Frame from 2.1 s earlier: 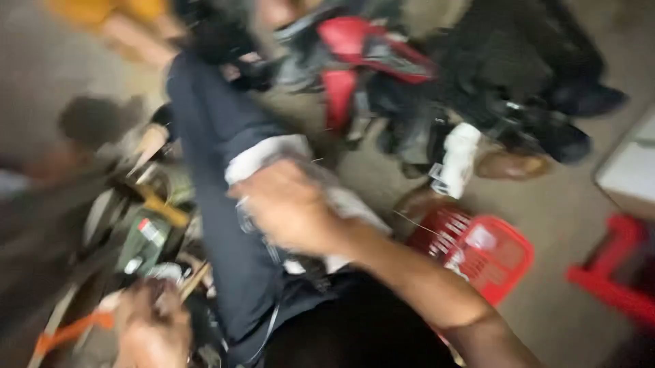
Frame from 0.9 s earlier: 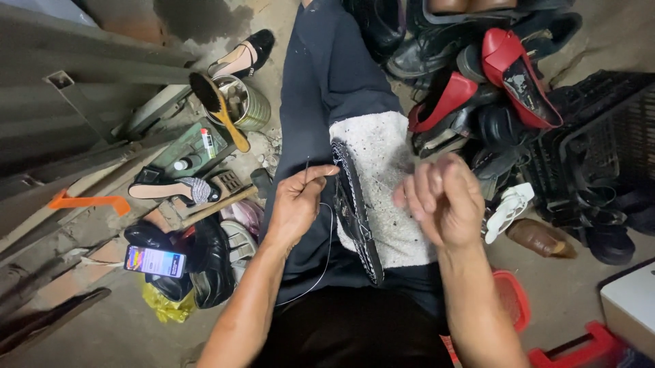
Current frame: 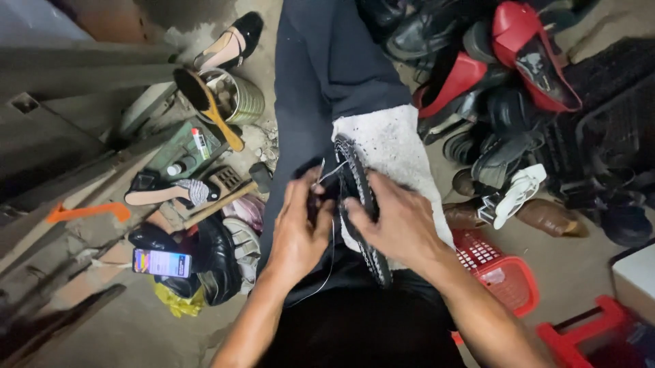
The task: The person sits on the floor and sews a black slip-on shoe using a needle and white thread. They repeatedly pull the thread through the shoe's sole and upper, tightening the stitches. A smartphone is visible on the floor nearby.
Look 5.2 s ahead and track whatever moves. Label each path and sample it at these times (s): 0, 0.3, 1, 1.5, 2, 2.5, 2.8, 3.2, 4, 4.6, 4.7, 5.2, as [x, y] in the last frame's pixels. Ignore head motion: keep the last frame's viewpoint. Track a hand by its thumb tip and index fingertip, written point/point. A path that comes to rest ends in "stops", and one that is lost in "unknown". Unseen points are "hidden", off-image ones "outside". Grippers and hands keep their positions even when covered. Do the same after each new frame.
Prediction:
black slip-on sandal with white stitching: [362, 210] [385, 209] [385, 205] [382, 206] [347, 189] [340, 218] [347, 219] [354, 213] [348, 216] [355, 223] [352, 222] [354, 214]
stitching awl needle: [318, 179] [362, 207] [381, 186] [377, 183] [339, 174] [309, 175] [320, 171] [326, 167] [244, 196] [280, 183] [299, 181] [320, 195]
white thread: [332, 174] [373, 188] [379, 171] [379, 171] [379, 171] [364, 175] [348, 171] [351, 167] [290, 178] [314, 167] [314, 165] [330, 179]
left hand: [332, 210]/[323, 173] [342, 229]/[359, 204] [357, 205]/[378, 189] [349, 206]/[375, 190] [310, 182]/[339, 174] [302, 183]/[311, 182] [322, 173]/[327, 181] [328, 170]/[329, 177] [262, 205]/[236, 214] [294, 185]/[292, 182] [305, 184]/[308, 166] [321, 197]/[313, 218]
right hand: [347, 203]/[362, 186] [396, 206]/[395, 179] [397, 201]/[392, 187] [391, 204]/[385, 188] [349, 205]/[353, 175] [407, 174]/[407, 167] [367, 173]/[369, 164] [363, 179]/[355, 179] [349, 193]/[346, 158] [399, 221]/[392, 229] [343, 219]/[356, 176] [345, 202]/[352, 182]

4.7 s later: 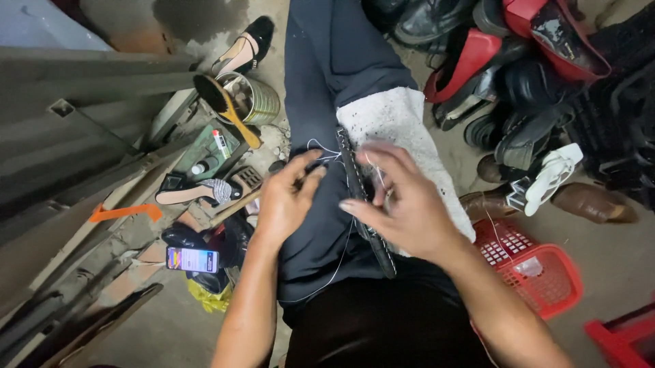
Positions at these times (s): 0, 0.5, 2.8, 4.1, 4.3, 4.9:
stitching awl needle: [312, 170] [332, 181] outside [341, 189] [286, 190] [337, 194]
white thread: [325, 152] [342, 166] [287, 218] [350, 179] [326, 176] [347, 171]
left hand: [318, 172]/[320, 155] [333, 183]/[327, 205] outside [334, 190]/[337, 177] [289, 176]/[298, 171] [333, 192]/[346, 173]
right hand: [354, 202]/[366, 159] [357, 187]/[364, 168] [361, 179]/[370, 147] [373, 182]/[382, 152] [368, 178]/[379, 149] [371, 176]/[378, 150]

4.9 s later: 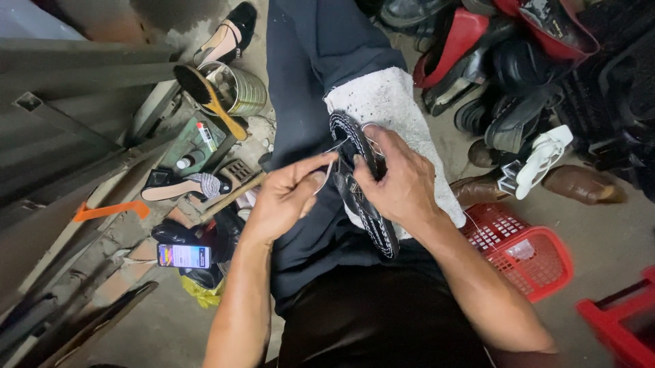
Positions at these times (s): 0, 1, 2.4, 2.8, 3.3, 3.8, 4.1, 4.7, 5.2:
black slip-on sandal with white stitching: [362, 186] [358, 191] [386, 183] [387, 184] [354, 160] [349, 185] [352, 191] [354, 189] [352, 179]
stitching awl needle: [323, 180] [335, 161] [388, 170] [385, 167] [340, 149] [318, 146] [321, 152] [326, 149] [257, 176]
white thread: [333, 155] [338, 152] [351, 159] [351, 159] [364, 148] [377, 137] [348, 142] [347, 143] [302, 150]
left hand: [319, 177]/[332, 157] [335, 170]/[341, 154] [363, 202]/[385, 181] [357, 202]/[382, 181] [313, 162]/[342, 154] [301, 156]/[322, 149] [319, 160]/[321, 149] [324, 147]/[329, 150] [279, 183]/[251, 193]
right hand: [357, 159]/[364, 132] [346, 173]/[360, 142] [399, 182]/[392, 168] [398, 182]/[393, 168] [350, 169]/[360, 154] [428, 118]/[434, 132] [360, 160]/[363, 144] [349, 155]/[341, 140] [360, 147]/[350, 129]

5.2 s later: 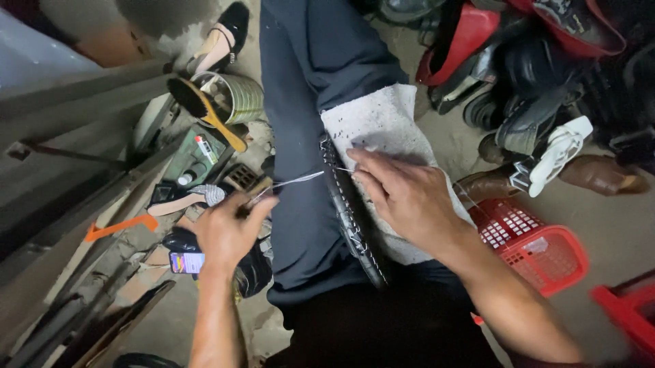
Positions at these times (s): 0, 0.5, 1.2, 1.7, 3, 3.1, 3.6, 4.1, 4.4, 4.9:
black slip-on sandal with white stitching: [352, 210] [349, 221] [359, 214] [360, 210] [365, 205] [365, 205] [362, 203] [364, 201] [372, 200] [379, 212]
stitching awl needle: [256, 198] [277, 187] [318, 200] [324, 172] [329, 205] [319, 196] [327, 181] [330, 195] [344, 192] [384, 220]
white thread: [299, 180] [304, 173] [321, 185] [334, 166] [328, 173] [395, 161] [341, 162] [379, 184] [357, 166] [359, 167]
left hand: [279, 206]/[251, 215] [284, 189]/[286, 209] [325, 210]/[318, 223] [322, 175]/[322, 171] [326, 199]/[309, 165] [332, 198]/[312, 162] [322, 187]/[337, 161] [325, 194]/[342, 168] [329, 219]/[341, 197] [354, 253]/[372, 230]
right hand: [360, 175]/[350, 156] [420, 249]/[405, 249] [347, 199]/[354, 174] [353, 196]/[360, 173] [389, 188]/[397, 180] [448, 162]/[456, 167] [368, 184]/[364, 155] [382, 194]/[371, 173] [379, 200]/[375, 189] [406, 227]/[396, 216]

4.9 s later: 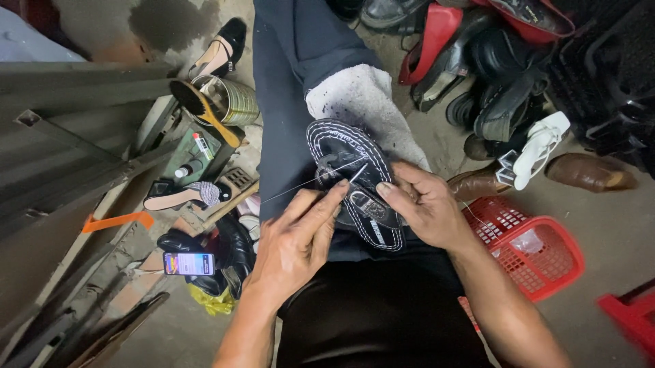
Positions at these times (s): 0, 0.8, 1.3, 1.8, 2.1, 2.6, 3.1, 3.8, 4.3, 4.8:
black slip-on sandal with white stitching: [357, 184] [350, 179] [331, 156] [331, 187] [331, 187] [331, 187] [335, 183] [338, 184] [341, 183] [346, 179]
stitching awl needle: [355, 176] [331, 153] [316, 140] [298, 152] [299, 153] [301, 153] [253, 187] [297, 161] [305, 176] [290, 196]
white thread: [322, 176] [322, 176] [322, 176] [340, 137] [317, 146] [321, 148] [286, 162] [304, 147] [314, 158] [318, 160]
left hand: [329, 211]/[343, 183] [299, 185]/[323, 160] [296, 151]/[323, 145] [290, 159]/[304, 153] [299, 156]/[303, 158] [307, 159]/[305, 153] [273, 194]/[251, 200] [301, 162]/[306, 158] [311, 182]/[303, 207] [312, 198]/[306, 199]
right hand: [380, 191]/[371, 184] [347, 178]/[350, 159] [327, 166]/[332, 149] [376, 122]/[379, 108] [337, 171]/[336, 167] [324, 161]/[320, 153] [343, 155]/[327, 154] [319, 190]/[335, 136] [329, 175]/[337, 156] [335, 168]/[351, 166]

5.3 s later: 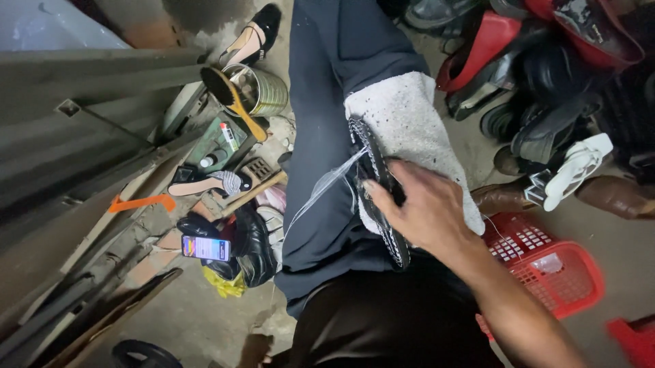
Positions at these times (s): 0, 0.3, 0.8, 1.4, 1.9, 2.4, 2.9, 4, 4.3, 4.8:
black slip-on sandal with white stitching: [378, 191] [379, 192] [368, 198] [379, 194] [386, 198] [382, 191] [384, 191] [368, 184] [367, 184] [362, 200]
stitching awl needle: [276, 234] [263, 242] [325, 179] [345, 185] [374, 191] [351, 173] [375, 176] [355, 167] [355, 163] [336, 169]
white thread: [325, 184] [357, 155] [340, 165] [345, 152] [312, 169] [359, 163] [342, 161] stops
left hand: [273, 337]/[274, 345] [263, 249]/[256, 240] [323, 186]/[331, 182] [353, 187]/[344, 153] [358, 190]/[372, 171] [346, 192]/[354, 174] [366, 199]/[380, 177] [322, 186]/[352, 176] [336, 176]/[360, 171] [333, 176]/[340, 174]
right hand: [368, 185]/[387, 166] [487, 141]/[489, 172] [388, 169]/[381, 148] [394, 181]/[382, 167] [417, 211]/[406, 202] [389, 191]/[397, 169] [393, 185]/[395, 164] [364, 195]/[374, 176] [360, 189]/[372, 171] [380, 169]/[380, 152]

